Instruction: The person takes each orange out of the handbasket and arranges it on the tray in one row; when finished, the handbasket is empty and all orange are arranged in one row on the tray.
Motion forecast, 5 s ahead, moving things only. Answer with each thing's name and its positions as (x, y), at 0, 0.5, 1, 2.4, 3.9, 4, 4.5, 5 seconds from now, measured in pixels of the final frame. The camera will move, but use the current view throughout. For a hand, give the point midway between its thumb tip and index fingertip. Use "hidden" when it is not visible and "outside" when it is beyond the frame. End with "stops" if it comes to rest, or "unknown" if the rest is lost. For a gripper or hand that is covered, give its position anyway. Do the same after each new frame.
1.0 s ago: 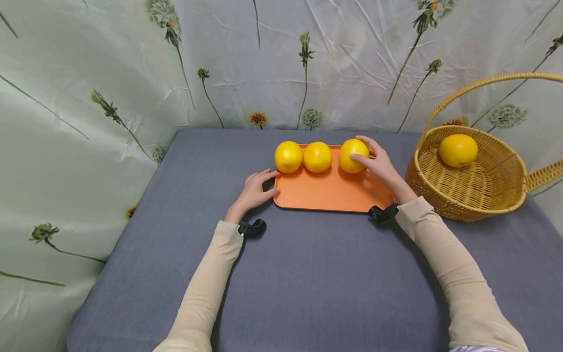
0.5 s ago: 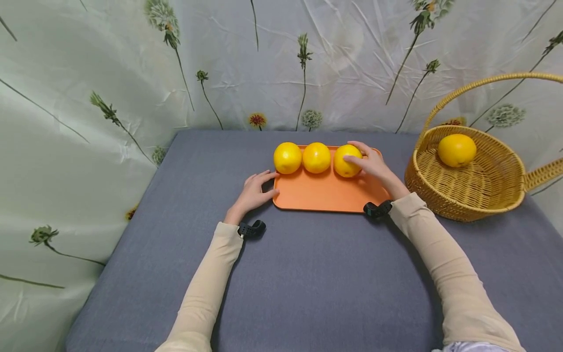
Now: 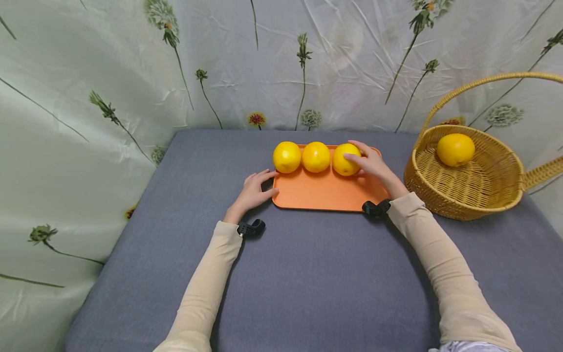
right hand: (344, 146) (345, 146) (344, 147) (351, 149) (421, 134) (429, 132) (454, 123) (459, 128)

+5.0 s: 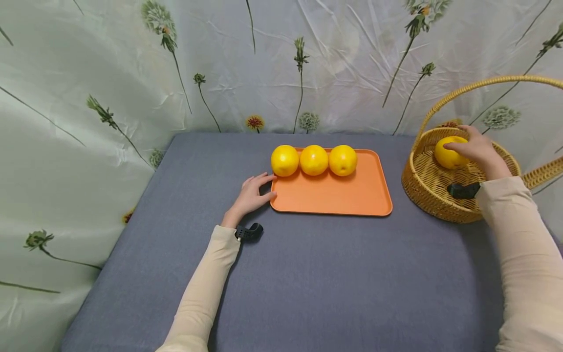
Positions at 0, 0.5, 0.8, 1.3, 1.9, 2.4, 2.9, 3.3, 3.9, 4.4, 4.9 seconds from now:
orange: (452, 153) (450, 153) (449, 153) (449, 155) (462, 146) (461, 144) (439, 143) (423, 139) (398, 142) (379, 149) (376, 158)
right hand: (455, 131) (454, 139) (450, 140) (448, 142) (464, 133) (470, 133) (449, 132) (432, 129) (403, 132) (380, 141) (376, 147)

